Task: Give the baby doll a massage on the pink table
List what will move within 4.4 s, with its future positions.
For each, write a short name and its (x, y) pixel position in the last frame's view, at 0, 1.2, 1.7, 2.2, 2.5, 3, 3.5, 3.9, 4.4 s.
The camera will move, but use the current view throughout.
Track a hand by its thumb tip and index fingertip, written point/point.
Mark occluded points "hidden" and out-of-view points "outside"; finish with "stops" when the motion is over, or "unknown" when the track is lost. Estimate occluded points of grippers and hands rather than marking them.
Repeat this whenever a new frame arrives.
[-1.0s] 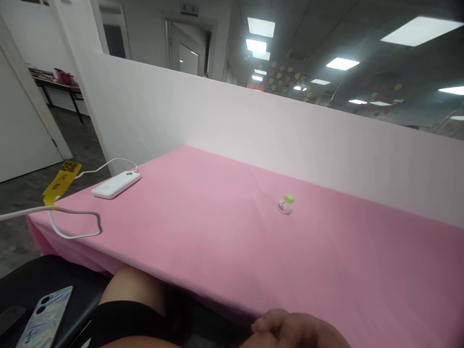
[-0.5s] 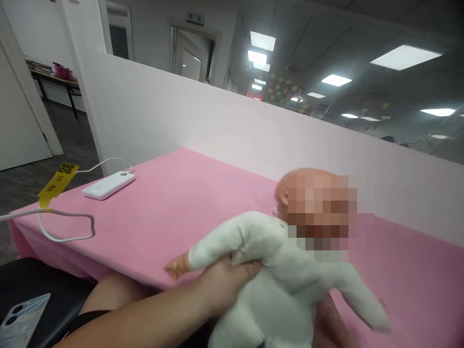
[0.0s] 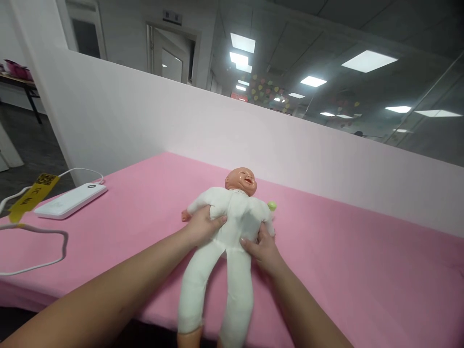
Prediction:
baby doll in white onesie: (232, 232) (223, 235) stops
left hand: (228, 217)/(229, 215) (217, 222)/(205, 222) (227, 176)/(224, 180) (233, 188)/(228, 184) (230, 187)/(227, 183) (231, 189)/(226, 183) (226, 187)/(226, 184) (232, 190)/(226, 184) (228, 187)/(227, 183)
right hand: (242, 238)/(246, 217) (243, 233)/(244, 236) (242, 188)/(240, 188) (237, 189)/(239, 184) (239, 189)/(240, 184) (235, 190)/(239, 183) (239, 191)/(240, 184) (233, 189)/(238, 184) (239, 191)/(240, 184)

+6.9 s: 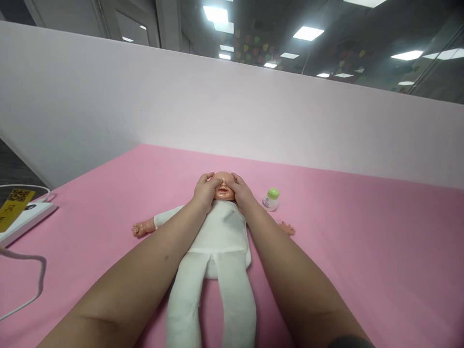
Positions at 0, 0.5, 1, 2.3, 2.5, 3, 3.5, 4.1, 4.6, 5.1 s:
right hand: (228, 180)/(232, 171) (232, 179)/(232, 172) (227, 180)/(232, 173) (231, 179)/(232, 172) (226, 183)/(231, 173) (219, 199)/(234, 172) (228, 190)/(234, 176) (222, 196)/(234, 177) (231, 188)/(233, 178) (223, 195)/(233, 178)

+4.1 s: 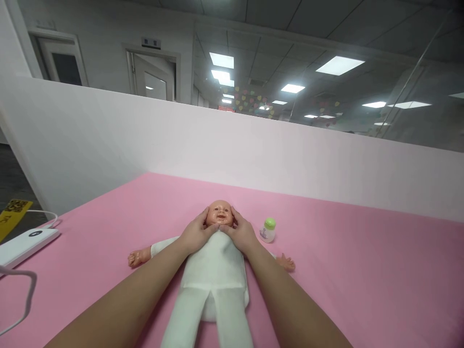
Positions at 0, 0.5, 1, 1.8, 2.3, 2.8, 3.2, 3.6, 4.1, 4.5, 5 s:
left hand: (218, 223)/(208, 207) (210, 215)/(208, 207) (217, 221)/(211, 207) (218, 223)/(208, 206) (214, 220)/(207, 208) (211, 216)/(207, 208) (216, 222)/(208, 208) (209, 216)/(208, 208) (218, 223)/(212, 208) (210, 215)/(210, 208) (217, 221)/(213, 209)
right hand: (221, 226)/(232, 207) (230, 218)/(232, 207) (222, 225)/(232, 207) (220, 224)/(231, 207) (225, 223)/(231, 208) (226, 222)/(231, 208) (222, 226)/(230, 209) (228, 221)/(230, 208) (221, 226)/(230, 209) (230, 217)/(229, 208) (222, 223)/(228, 210)

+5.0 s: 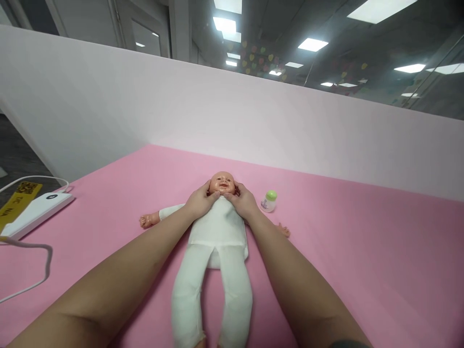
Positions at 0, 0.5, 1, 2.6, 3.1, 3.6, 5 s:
left hand: (220, 192)/(217, 181) (213, 186)/(212, 180) (253, 182)/(253, 190) unknown
right hand: (226, 194)/(232, 182) (236, 188)/(233, 183) (271, 199)/(271, 184) unknown

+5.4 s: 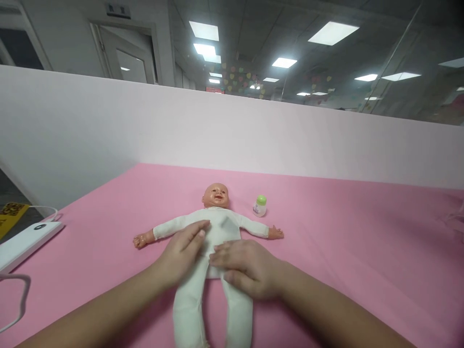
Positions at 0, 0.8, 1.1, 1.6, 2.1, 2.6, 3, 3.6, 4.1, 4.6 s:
left hand: (205, 228)/(210, 221) (205, 245)/(206, 225) (205, 249)/(206, 227) (221, 314)/(239, 259) (205, 225)/(205, 210) (205, 225)/(205, 211) (206, 225)/(207, 211) (216, 293)/(239, 261) (216, 238)/(224, 218) (204, 224)/(207, 212)
right hand: (222, 281)/(204, 267) (222, 239)/(216, 222) (229, 231)/(232, 215) (232, 244)/(230, 219) (231, 244)/(231, 218) (216, 286)/(198, 271) (220, 237)/(220, 215) (228, 228)/(227, 217) (229, 229)/(228, 217) (229, 250)/(216, 241)

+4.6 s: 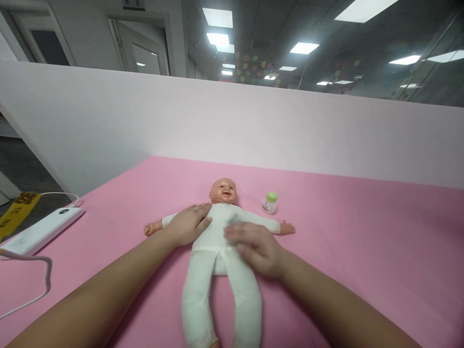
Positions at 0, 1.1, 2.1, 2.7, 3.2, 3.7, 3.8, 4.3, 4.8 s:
left hand: (211, 219)/(214, 206) (205, 228)/(212, 210) (218, 221)/(219, 204) (211, 216)/(214, 206) (212, 216)/(215, 206) (175, 221)/(180, 207) (170, 221)/(170, 217) (172, 216)/(168, 205) (168, 207)/(167, 204)
right hand: (237, 248)/(223, 237) (236, 229)/(237, 209) (236, 228)/(237, 211) (218, 303)/(205, 263) (237, 225)/(238, 211) (270, 237)/(266, 233) (280, 241)/(276, 238) (286, 239)/(285, 227) (292, 231)/(288, 227)

